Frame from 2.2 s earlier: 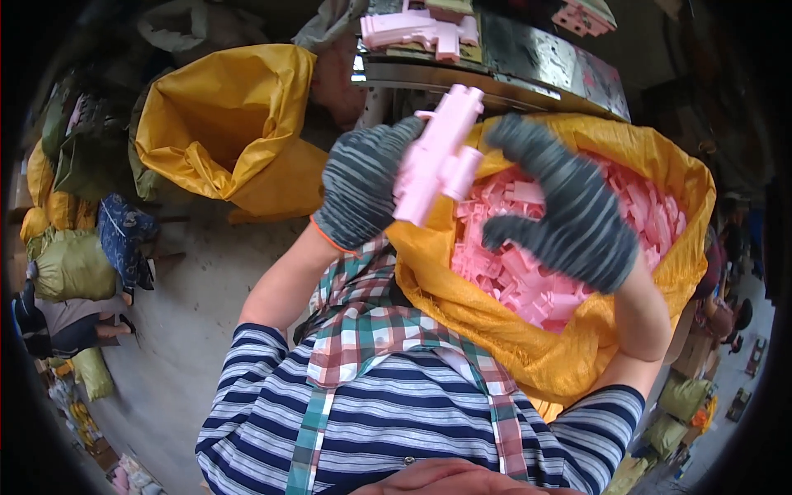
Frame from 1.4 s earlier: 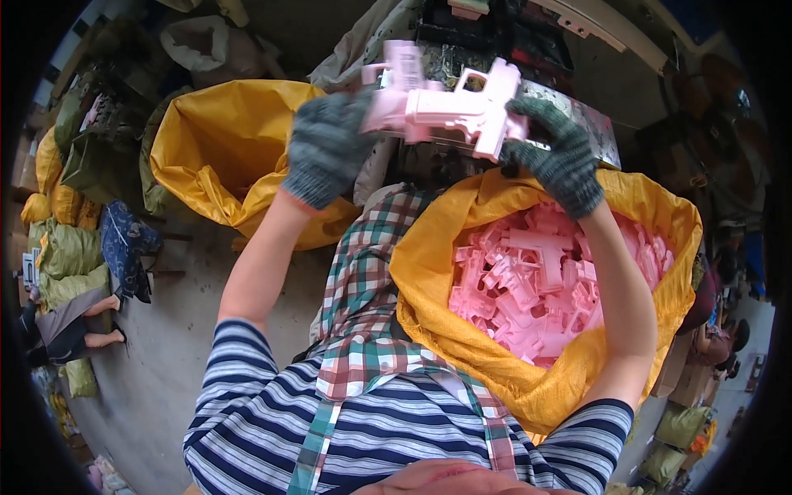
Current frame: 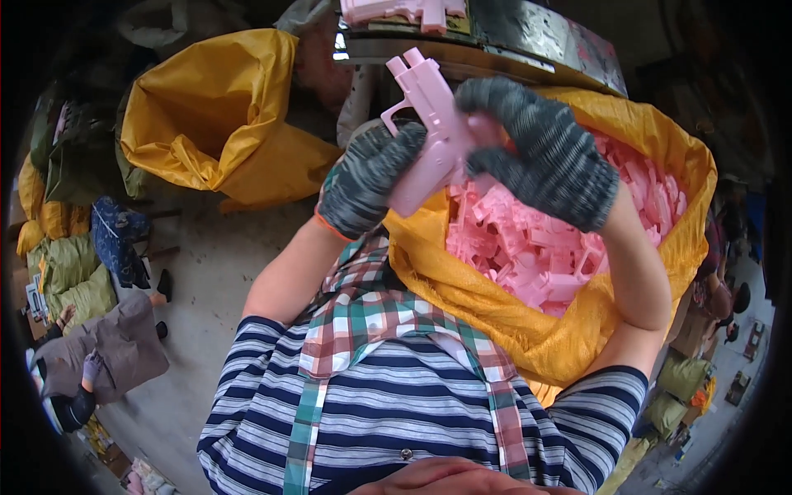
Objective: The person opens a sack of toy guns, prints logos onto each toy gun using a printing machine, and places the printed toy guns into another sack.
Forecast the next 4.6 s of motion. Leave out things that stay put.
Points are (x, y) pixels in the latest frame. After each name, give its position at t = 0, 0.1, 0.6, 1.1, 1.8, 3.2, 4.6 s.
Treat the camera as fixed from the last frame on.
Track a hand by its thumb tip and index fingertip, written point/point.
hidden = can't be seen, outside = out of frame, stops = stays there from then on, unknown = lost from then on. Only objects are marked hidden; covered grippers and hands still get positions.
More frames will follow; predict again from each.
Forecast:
pink toy gun: (411, 9) (411, 9) outside (221, 72) hidden hidden hidden
pink toy gun: (438, 134) (433, 154) (484, 84) (413, 6) (412, 3) (412, 3) hidden
pink toy gun: hidden hidden hidden hidden hidden (509, 137) (413, 10)
left hand: (417, 155)/(424, 138) (399, 147)/(418, 145) (399, 19)/outside (219, 96)/(188, 73) (459, 223)/(482, 188) (465, 162)/(473, 113) (364, 141)/(361, 101)
right hand: (476, 161)/(467, 107) (493, 185)/(473, 158) (533, 130)/(533, 83) (461, 28)/outside (518, 152)/(506, 120) (528, 179)/(525, 130) (507, 225)/(478, 185)

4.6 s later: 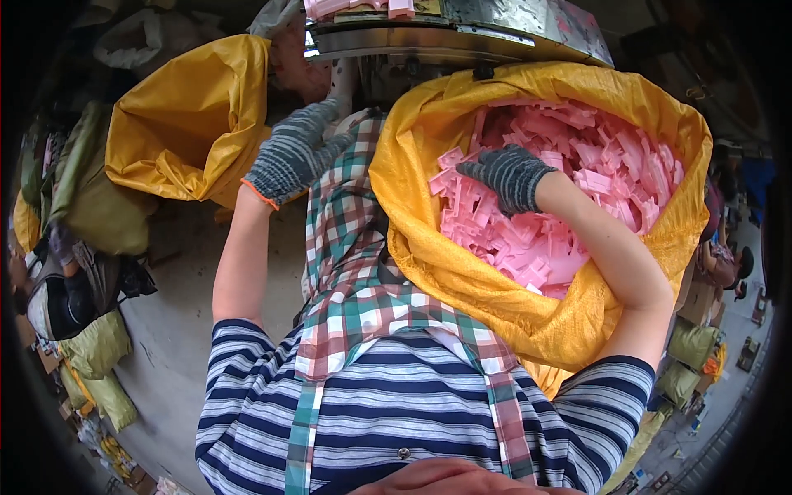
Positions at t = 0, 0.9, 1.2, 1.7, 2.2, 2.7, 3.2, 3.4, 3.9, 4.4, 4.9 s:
pink toy gun: (365, 5) (365, 5) outside (185, 119) hidden hidden hidden hidden hidden hidden hidden
pink toy gun: hidden (447, 100) (471, 44) outside (363, 7) (363, 7) (363, 7) outside (182, 108) hidden hidden
pink toy gun: hidden hidden hidden hidden hidden (420, 164) (488, 63) (467, 52) outside (362, 8) (362, 8)
left hand: (341, 136)/(333, 96) (411, 143)/(421, 79) (361, 5)/outside (191, 135)/(155, 114) (353, 169)/(358, 129) (429, 195)/(428, 136) (377, 55)/(338, 3) (360, 11)/outside (195, 125)/(153, 101) (390, 164)/(393, 110) (415, 199)/(418, 135)
right hand: (499, 205)/(464, 167) (490, 144)/(487, 100) (525, 97)/(527, 43) (425, 5)/outside (457, 168)/(445, 153) (456, 160)/(430, 129) (543, 105)/(542, 55) (526, 94)/(520, 42) (426, 1)/outside (456, 236)/(441, 227) (467, 165)/(436, 134)

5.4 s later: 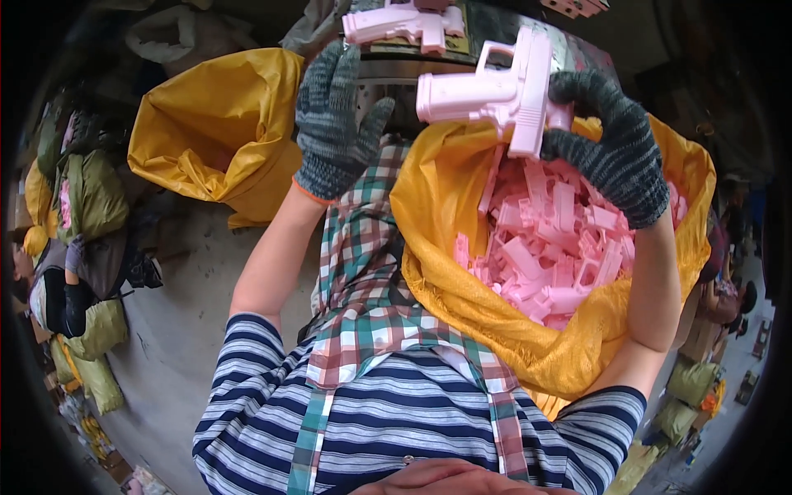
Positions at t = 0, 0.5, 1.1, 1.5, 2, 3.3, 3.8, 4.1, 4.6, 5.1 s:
pink toy gun: (411, 25) (400, 7) hidden hidden hidden hidden hidden hidden hidden hidden
pink toy gun: (504, 95) (455, 49) (399, 20) (399, 20) hidden (416, 10) hidden hidden hidden hidden
pink toy gun: hidden hidden hidden hidden (482, 214) (461, 51) (411, 12) (409, 21) stops
pink toy gun: hidden hidden hidden hidden hidden (496, 155) (496, 155) (500, 160) (447, 142) (494, 90)
mostly empty yellow sack: (219, 134) (219, 134) (213, 144) (218, 151) (216, 137) stops
left hand: (384, 100)/(356, 50) (369, 55)/(368, 12) (269, 188)/(242, 158) (235, 189)/(230, 189) (314, 155)/(290, 112) (390, 38)/outside (256, 128)/(225, 93) (382, 146)/(378, 101) (430, 172)/(429, 114) (402, 44)/outside
right hand: (552, 139)/(555, 94) (497, 91)/(501, 42) (489, 189)/(480, 176) (477, 280)/(469, 269) (523, 202)/(502, 181) (510, 114)/(518, 62) (475, 45)/(470, 14) (525, 154)/(526, 138) (484, 181)/(478, 128) (534, 141)/(543, 87)

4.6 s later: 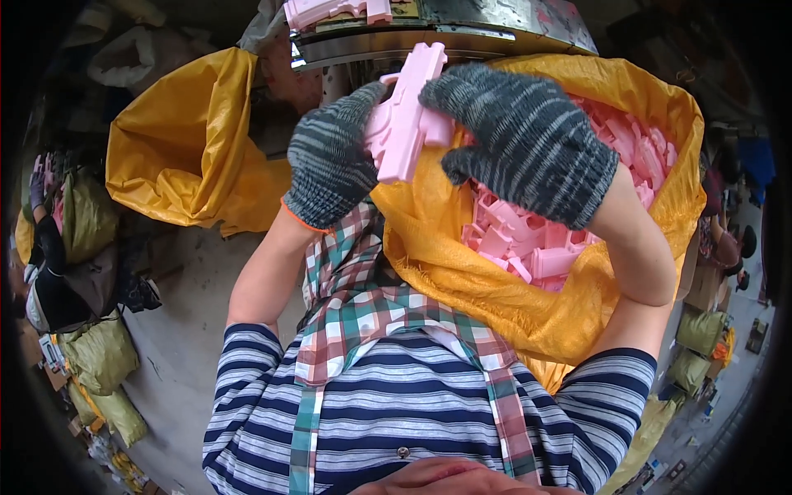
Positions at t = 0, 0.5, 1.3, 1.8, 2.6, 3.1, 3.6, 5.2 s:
pink toy gun: (408, 115) (450, 54) (362, 1) (362, 1) (362, 1) outside (185, 155) hidden
pink toy gun: hidden hidden hidden (477, 180) (438, 84) (426, 33) outside outside
left hand: (399, 150)/(389, 91) (354, 25)/outside (223, 142)/(192, 112) (413, 189)/(420, 128) (332, 81)/(332, 64) (341, 19)/outside (196, 150)/(158, 131) (357, 141)/(366, 128)
right hand: (454, 151)/(440, 97) (503, 104)/(506, 47) (437, 71)/(429, 46) (516, 164)/(498, 141) (502, 117)/(498, 81) (490, 83)/(485, 28) (411, 2)/outside (457, 201)/(453, 171)

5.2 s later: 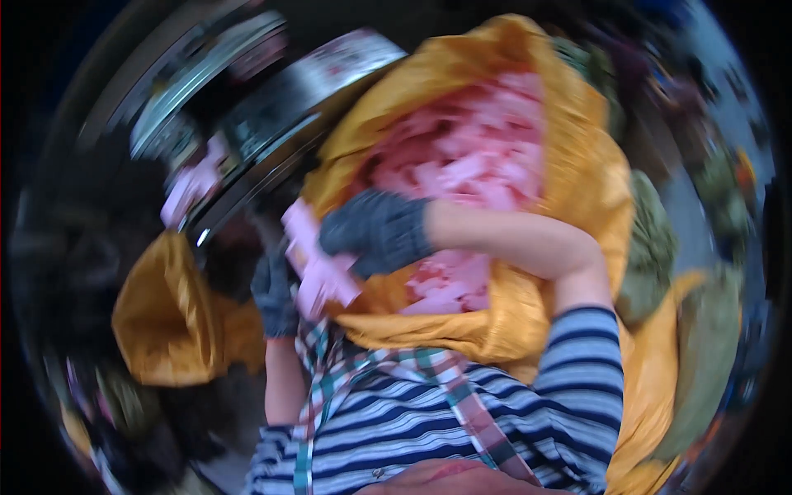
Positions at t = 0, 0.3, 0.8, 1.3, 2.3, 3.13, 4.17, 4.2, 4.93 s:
pink toy gun: (194, 182) (194, 182) (189, 205) hidden hidden hidden hidden hidden hidden
pink toy gun: (317, 262) (294, 227) (274, 194) (212, 167) (205, 175) (205, 175) (168, 311) (174, 316) hidden
pink toy gun: hidden hidden hidden hidden hidden (319, 230) (208, 172) (205, 176) (204, 178)
left hand: (280, 261)/(283, 247) (206, 213)/(159, 204) (199, 241)/(171, 221) (201, 301)/(163, 291) (295, 296)/(286, 270) (337, 251)/(325, 226) (175, 311)/(146, 304) (178, 312)/(149, 304) (319, 268)/(284, 221)
right hand: (358, 268)/(338, 250) (357, 236)/(331, 200) (341, 198)/(309, 156) (256, 154)/(232, 130) (494, 158)/(483, 124) (348, 239)/(305, 211) (247, 150)/(222, 134) (247, 149)/(223, 132) (374, 179)/(360, 171)

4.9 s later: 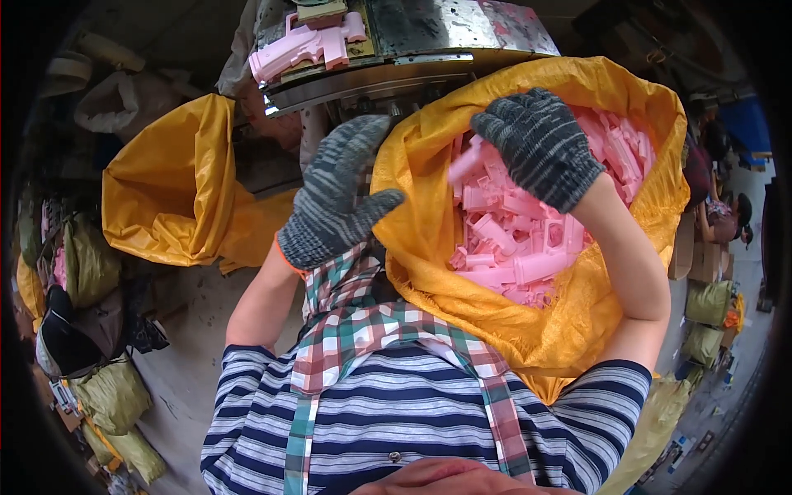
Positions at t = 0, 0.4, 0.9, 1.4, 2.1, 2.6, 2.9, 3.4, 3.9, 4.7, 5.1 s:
pink toy gun: (312, 45) (312, 45) (312, 45) (238, 66) hidden hidden hidden hidden hidden hidden hidden
pink toy gun: (473, 161) (425, 188) (411, 109) (345, 53) (313, 40) (313, 40) (313, 40) (286, 38) hidden hidden hidden
pink toy gun: hidden hidden hidden hidden hidden (409, 135) (412, 108) (371, 58) (312, 40) stops
left hand: (399, 198)/(388, 131) (445, 212)/(449, 180) (371, 130)/(395, 93) (237, 117)/(206, 90) (314, 170)/(311, 131) (403, 204)/(388, 124) (374, 157)/(361, 100) (275, 86)/(258, 51) (224, 173)/(196, 147) (377, 215)/(380, 180) (424, 226)/(436, 189)
right hand: (494, 140)/(482, 124) (443, 179)/(409, 149) (455, 163)/(444, 106) (401, 77)/(384, 28) (494, 192)/(489, 192) (457, 148)/(421, 112) (469, 137)/(456, 99) (421, 85)/(407, 30) (402, 101)/(390, 89) (474, 131)/(462, 111) (457, 145)/(443, 136)

